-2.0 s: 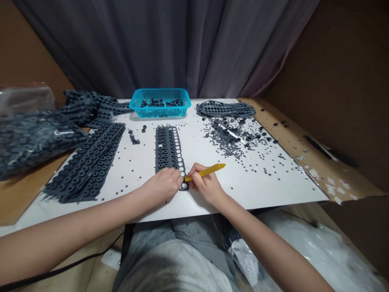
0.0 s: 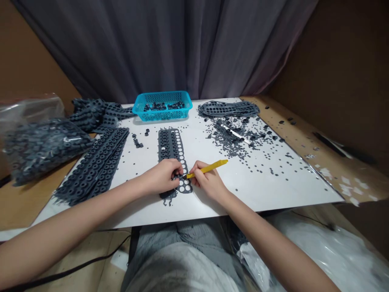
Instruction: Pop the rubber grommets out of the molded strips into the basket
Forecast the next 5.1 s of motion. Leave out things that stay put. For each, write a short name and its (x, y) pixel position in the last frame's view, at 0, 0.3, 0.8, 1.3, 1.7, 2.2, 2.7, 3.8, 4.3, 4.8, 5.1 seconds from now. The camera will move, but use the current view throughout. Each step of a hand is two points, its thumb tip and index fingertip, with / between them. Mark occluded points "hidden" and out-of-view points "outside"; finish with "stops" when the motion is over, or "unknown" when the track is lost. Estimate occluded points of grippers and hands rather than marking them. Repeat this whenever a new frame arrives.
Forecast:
yellow pen-like tool: (207, 169) (207, 169) (206, 169) (208, 165) (203, 163) (203, 164) (206, 162) (225, 143) (204, 162) (202, 158) (202, 155)
left hand: (177, 179)/(182, 176) (179, 177)/(179, 180) (172, 159)/(171, 161) (176, 168)/(181, 169) (178, 173)/(182, 172) (178, 166)/(179, 169) (178, 160)/(177, 159) (158, 93)/(155, 100) (175, 153)/(175, 153) (178, 168)/(180, 166) (178, 168)/(180, 168)
right hand: (195, 171)/(193, 176) (195, 171)/(193, 176) (195, 171)/(194, 177) (194, 165)/(191, 169) (193, 166)/(192, 171) (194, 166)/(193, 172) (194, 161)/(191, 166) (217, 130)/(215, 130) (191, 164)/(193, 161) (190, 164)/(194, 163) (187, 165)/(189, 162)

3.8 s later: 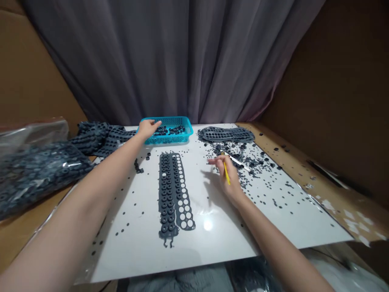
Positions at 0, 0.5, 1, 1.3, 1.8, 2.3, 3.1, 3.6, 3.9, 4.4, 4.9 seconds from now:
yellow pen-like tool: (227, 173) (207, 192) (205, 188) (204, 185) (209, 190) (208, 189) (208, 186) (208, 183) stops
left hand: (162, 121)/(159, 127) (177, 181)/(177, 181) (180, 198)/(181, 195) (180, 198)/(181, 198) (179, 198)/(184, 194) (178, 196)/(179, 201) (172, 177)/(172, 178) (174, 175)/(177, 179) (173, 176)/(177, 180) (178, 190)/(181, 189) (177, 181)/(176, 185)
right hand: (219, 160)/(216, 159) (193, 194)/(195, 192) (192, 194)/(197, 194) (189, 195)/(191, 192) (190, 197)/(192, 196) (188, 198)/(191, 195) (189, 195)/(192, 193) (188, 191)/(191, 189) stops

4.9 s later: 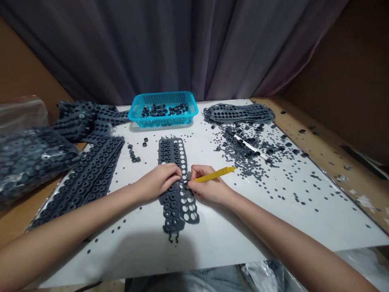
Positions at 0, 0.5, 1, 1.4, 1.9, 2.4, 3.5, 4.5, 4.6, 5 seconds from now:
yellow pen-like tool: (213, 175) (214, 171) (212, 168) (212, 168) (211, 164) (209, 165) (204, 157) stops
left hand: (178, 174)/(178, 178) (179, 176)/(183, 176) (178, 175)/(177, 180) (171, 157)/(172, 160) (180, 172)/(183, 171) (180, 172)/(179, 175) (169, 158)/(174, 159) (178, 164)/(179, 166) (177, 163)/(179, 165) (174, 158)/(180, 160)
right hand: (190, 184)/(194, 183) (190, 178)/(193, 176) (188, 177)/(192, 176) (189, 177)/(193, 175) (188, 173)/(192, 171) (187, 172)/(191, 172) (184, 166)/(189, 164) stops

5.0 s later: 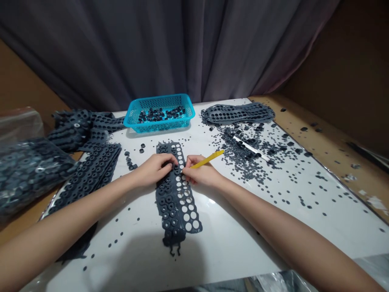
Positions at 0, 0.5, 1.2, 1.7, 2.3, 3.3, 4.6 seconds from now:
dark rubber strip with two rows of empty holes: (175, 187) (175, 187) (176, 188) (175, 188) (175, 188) (175, 188) (176, 196)
left hand: (171, 164)/(178, 166) (176, 173)/(179, 171) (179, 171)/(177, 175) (164, 151)/(164, 155) (172, 156)/(175, 156) (161, 104)/(159, 100) (175, 173)/(177, 169)

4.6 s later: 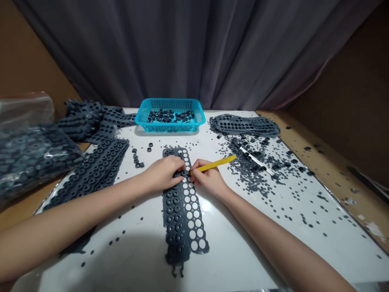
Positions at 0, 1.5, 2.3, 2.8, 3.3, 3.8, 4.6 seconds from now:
yellow pen-like tool: (214, 165) (212, 164) (210, 159) (211, 160) (212, 159) (210, 154) (210, 155)
left hand: (182, 176)/(184, 172) (180, 162)/(180, 166) (183, 170)/(184, 169) (183, 164)/(183, 167) (185, 160)/(184, 160) (181, 162)/(186, 161) (182, 164)/(181, 166)
right hand: (193, 171)/(193, 173) (193, 171)/(194, 175) (192, 167)/(193, 169) (192, 166)/(193, 169) (192, 166)/(193, 167) (191, 160)/(192, 162) (192, 160)/(192, 162)

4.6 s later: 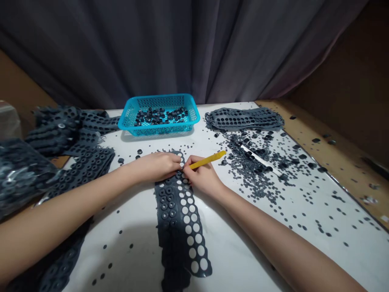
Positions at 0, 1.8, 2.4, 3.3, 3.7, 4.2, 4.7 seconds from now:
yellow pen-like tool: (206, 160) (215, 169) (207, 156) (207, 154) (206, 154) (208, 152) (208, 152)
left hand: (175, 172)/(174, 174) (152, 115)/(156, 121) (172, 156)/(173, 156) (175, 165)/(173, 167) (175, 161)/(175, 165) (169, 148)/(170, 150) (167, 146)/(165, 152)
right hand: (186, 168)/(187, 170) (194, 153)/(191, 151) (187, 161)/(189, 162) (186, 162)/(188, 162) (186, 162)/(188, 162) (187, 158)/(190, 158) (187, 156)/(190, 156)

